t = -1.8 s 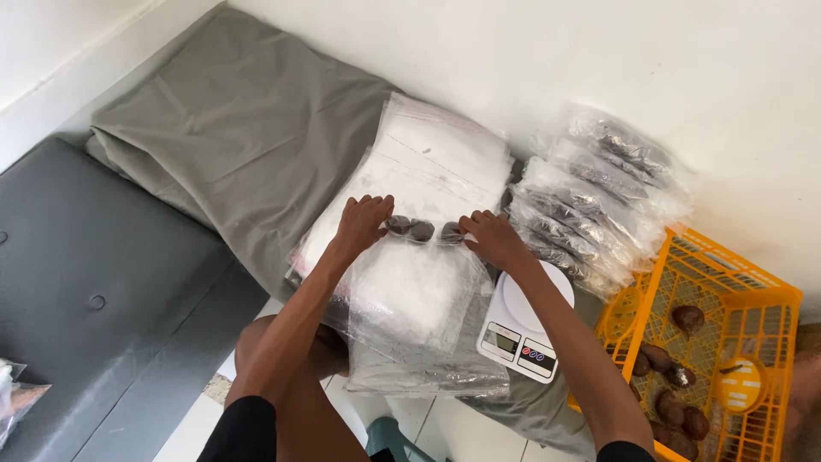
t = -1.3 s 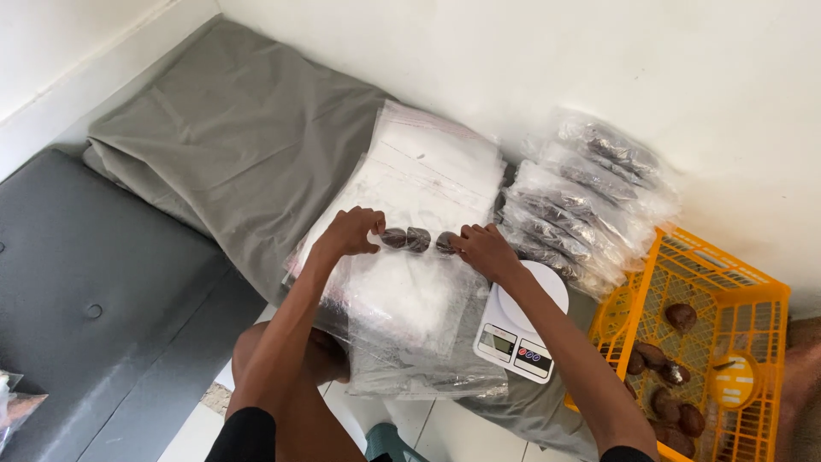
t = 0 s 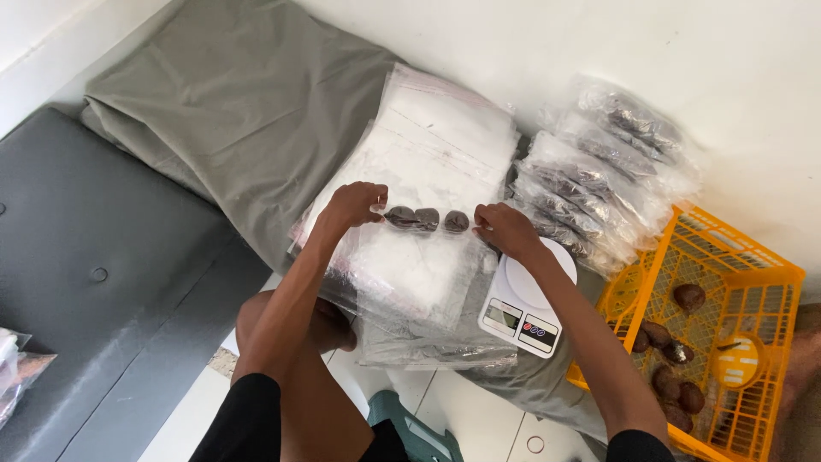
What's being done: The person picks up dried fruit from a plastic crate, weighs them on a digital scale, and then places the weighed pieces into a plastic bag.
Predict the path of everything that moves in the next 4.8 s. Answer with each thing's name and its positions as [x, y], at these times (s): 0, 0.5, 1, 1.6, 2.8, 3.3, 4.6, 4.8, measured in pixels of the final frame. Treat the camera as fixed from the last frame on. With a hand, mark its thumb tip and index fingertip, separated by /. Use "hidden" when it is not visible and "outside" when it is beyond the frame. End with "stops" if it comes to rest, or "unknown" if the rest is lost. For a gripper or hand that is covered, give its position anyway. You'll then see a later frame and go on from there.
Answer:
clear plastic bag of dried fruit: [425, 236] [429, 236] [431, 240] [431, 245] [430, 250] stops
left hand: [379, 222]/[382, 204] [382, 218]/[382, 209] [379, 224]/[385, 219] [387, 236]/[383, 233] [374, 231]/[380, 222] [371, 235]/[378, 232] [375, 227]/[383, 212] [376, 225]/[383, 214]
right hand: [479, 231]/[480, 223] [483, 230]/[479, 226] [485, 234]/[476, 234] [484, 242]/[488, 242] [487, 247]/[487, 244] [488, 251]/[484, 257] stops

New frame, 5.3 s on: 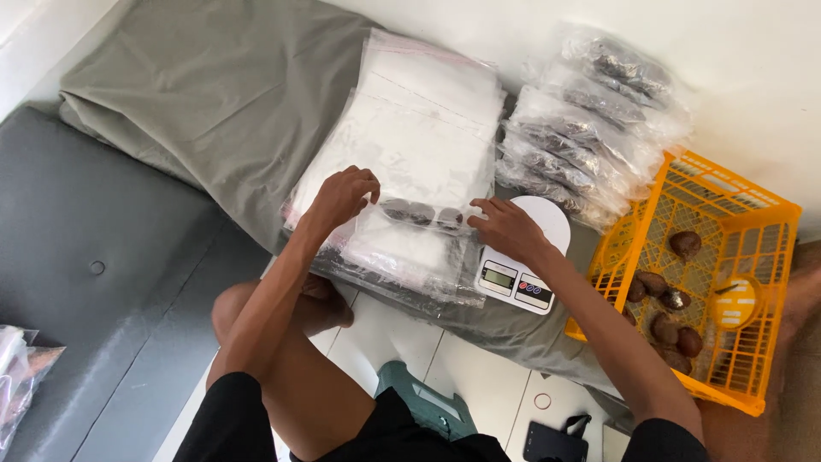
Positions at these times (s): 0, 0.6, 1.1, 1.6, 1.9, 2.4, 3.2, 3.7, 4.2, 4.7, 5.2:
left hand: [363, 204]/[369, 202] [366, 209]/[372, 198] [367, 205]/[371, 191] [367, 205]/[372, 197] [363, 207]/[371, 202] [369, 208]/[377, 205] [370, 204]/[374, 195] [369, 214]/[371, 210] [369, 215]/[378, 196] [371, 219]/[374, 206] [370, 229]/[373, 221]
right hand: [484, 227]/[474, 222] [479, 226]/[474, 219] [479, 223]/[478, 215] [482, 224]/[477, 225] [484, 233]/[481, 228] [477, 232]/[478, 226] [477, 228]/[480, 221] [477, 235]/[471, 226] [480, 237]/[477, 231] [476, 243]/[476, 231] [474, 249]/[469, 242]

